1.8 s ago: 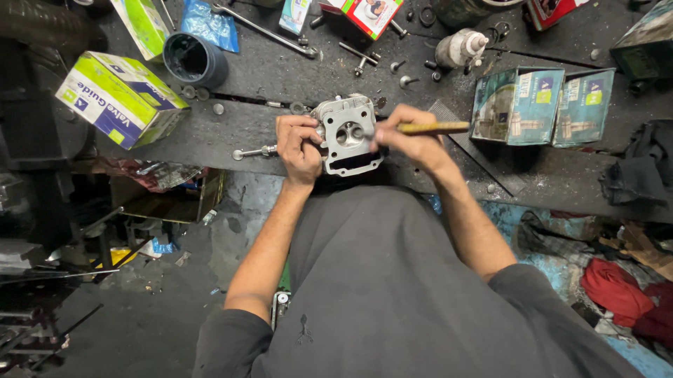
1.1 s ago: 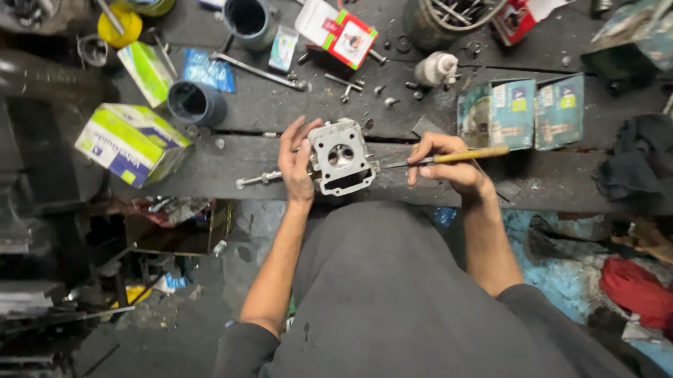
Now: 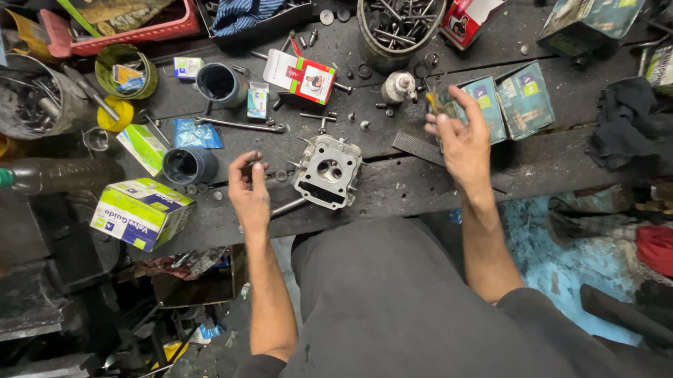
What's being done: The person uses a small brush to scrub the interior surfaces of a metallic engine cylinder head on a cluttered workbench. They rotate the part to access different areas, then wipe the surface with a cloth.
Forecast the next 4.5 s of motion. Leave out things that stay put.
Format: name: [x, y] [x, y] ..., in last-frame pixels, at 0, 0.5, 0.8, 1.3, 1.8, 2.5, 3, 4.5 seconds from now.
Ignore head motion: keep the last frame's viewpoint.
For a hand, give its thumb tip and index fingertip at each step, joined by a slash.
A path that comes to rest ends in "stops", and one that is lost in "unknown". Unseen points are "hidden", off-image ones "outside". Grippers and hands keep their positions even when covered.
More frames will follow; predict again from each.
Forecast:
small yellow-handled brush: [434, 107] [467, 68] [483, 48] [503, 23] stops
steel engine valve: [365, 125] [365, 125] [365, 125] [365, 125] [365, 125] [389, 117] [396, 131] [347, 168]
left hand: [258, 165]/[254, 154] [259, 167]/[255, 156] [259, 163]/[255, 152] [265, 160]/[263, 151] [272, 170]/[271, 162] [314, 219]/[307, 202] [324, 203]/[298, 167] [317, 179]/[313, 169]
right hand: [441, 116]/[456, 86] [470, 101]/[473, 91] unknown

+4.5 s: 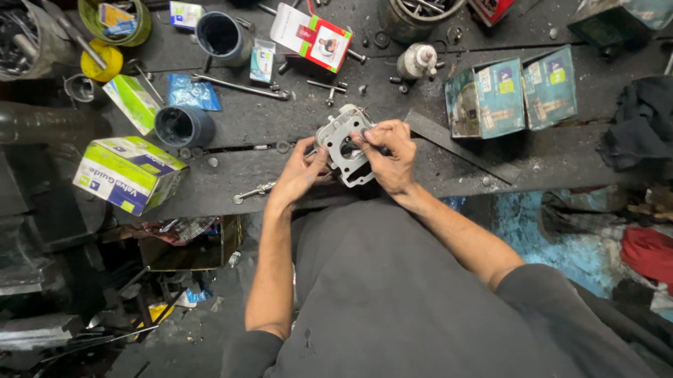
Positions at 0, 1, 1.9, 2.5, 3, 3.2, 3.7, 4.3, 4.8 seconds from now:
steel engine valve: [357, 142] [353, 147] [356, 150] [407, 133] [451, 118] [463, 125] [393, 101] [390, 99] [387, 97]
steel engine valve: [363, 89] [363, 89] [363, 89] [363, 89] [363, 89] [363, 89] [363, 89] [368, 93] [461, 67]
long steel rod tool: [263, 190] [263, 190] [263, 190] [263, 190] [282, 180] [276, 162] [240, 112] stops
left hand: [325, 152]/[320, 140] [330, 152]/[324, 134] [332, 154]/[324, 137] [333, 154]/[321, 136] [302, 187]/[295, 174] [283, 173]/[278, 158] [279, 114]/[276, 99] [388, 186]/[360, 123] [316, 190]/[347, 164]
right hand: [354, 140]/[366, 140] [362, 165]/[361, 155] [352, 169]/[353, 153] [428, 131]/[437, 127] [464, 116]/[457, 108] [467, 130]/[458, 110] [399, 105]/[401, 96] [374, 97]/[367, 84] [484, 73]/[493, 64]

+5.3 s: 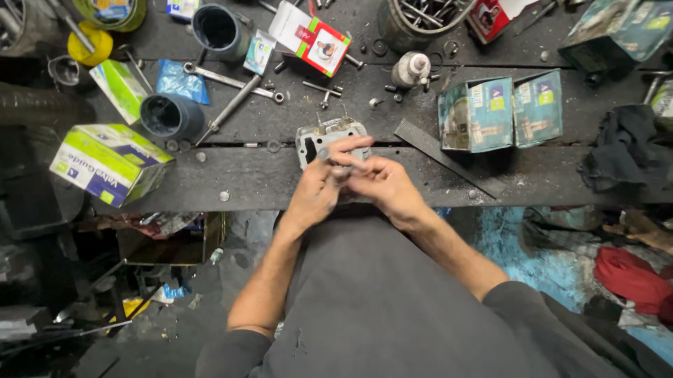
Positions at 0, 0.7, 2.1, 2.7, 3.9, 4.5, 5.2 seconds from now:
steel engine valve: [345, 168] [371, 167] [336, 153] [338, 155] stops
left hand: [349, 165]/[362, 161] [324, 178]/[322, 178] [318, 175]/[317, 171] [320, 173]/[319, 161] stops
right hand: [357, 177]/[357, 170] [365, 172]/[367, 161] [349, 174]/[337, 154] [355, 174]/[344, 165] [353, 182]/[348, 169] [343, 168]/[342, 152] [340, 166]/[341, 155]

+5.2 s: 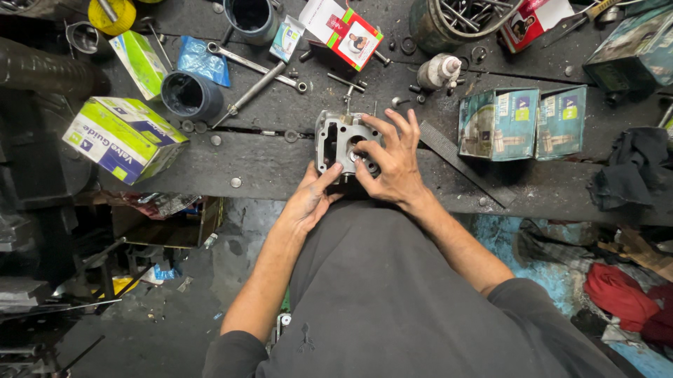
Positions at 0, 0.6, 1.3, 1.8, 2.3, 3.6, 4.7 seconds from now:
metal engine cylinder head: [350, 147] [349, 145] [356, 148] [360, 166] [360, 166] [360, 166] [342, 157]
steel engine valve: [356, 155] [356, 153] [438, 47] [410, 46] hidden hidden hidden
left hand: [337, 166]/[334, 156] [335, 165]/[332, 152] [334, 164]/[333, 152] [307, 220]/[297, 215] [310, 183]/[307, 170] [320, 201]/[298, 174] [319, 198]/[307, 189]
right hand: [357, 162]/[360, 150] [355, 164]/[361, 144] [441, 65]/[451, 28] [412, 67]/[415, 61] [418, 141]/[420, 123] [404, 158]/[402, 148] [377, 165]/[390, 144]

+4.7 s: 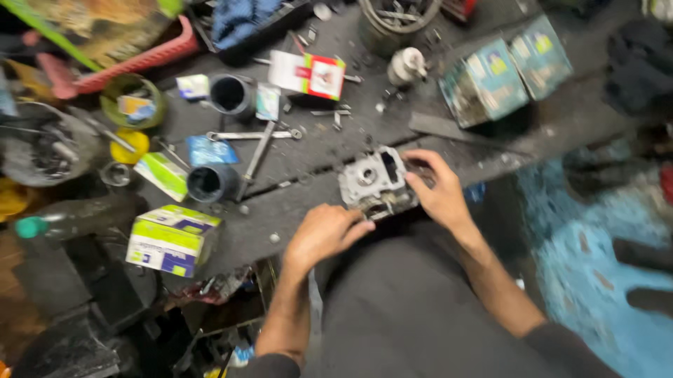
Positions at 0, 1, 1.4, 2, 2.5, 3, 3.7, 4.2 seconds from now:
metal engine cylinder head: [375, 184] [348, 167] stops
blue striped cloth: [244, 18] outside [502, 115] [428, 156] [413, 141] [346, 139] outside outside
green notebook with tiger cover: [95, 29] [95, 29] [95, 29] [95, 29] [95, 29] [95, 29] outside outside
left hand: [371, 227]/[357, 224] outside [510, 154]/[531, 97] [434, 210]/[428, 213] [395, 216]/[386, 200] [322, 235]/[311, 224] [222, 261]/[208, 256] [208, 248]/[210, 252]
right hand: [408, 177]/[410, 155] [442, 148]/[444, 129] [492, 126]/[472, 87] [410, 154]/[390, 147] [401, 132]/[385, 116] [319, 145]/[304, 133] outside outside

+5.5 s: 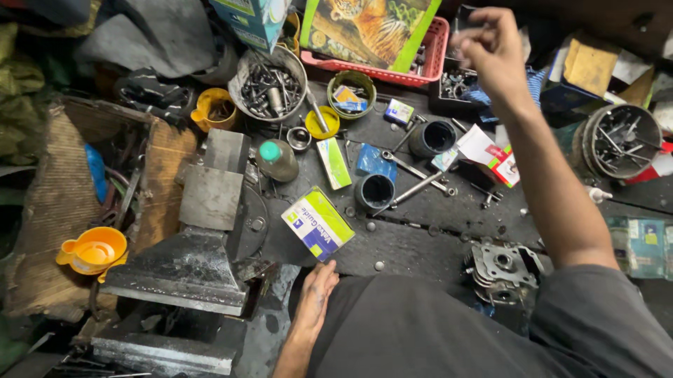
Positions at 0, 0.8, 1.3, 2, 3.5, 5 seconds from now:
metal engine cylinder head: [506, 272] [506, 272] [506, 272] [506, 272] [552, 279] [545, 276]
left hand: [332, 264]/[326, 273] [323, 279]/[320, 278] [378, 313]/[337, 286] [564, 321]/[563, 296] [567, 281]/[564, 253] [560, 291]/[549, 263]
right hand: [463, 46]/[472, 20] [523, 236]/[504, 218] [557, 278]/[536, 259] outside/[654, 323] [639, 275]/outside [589, 251]/[607, 234]

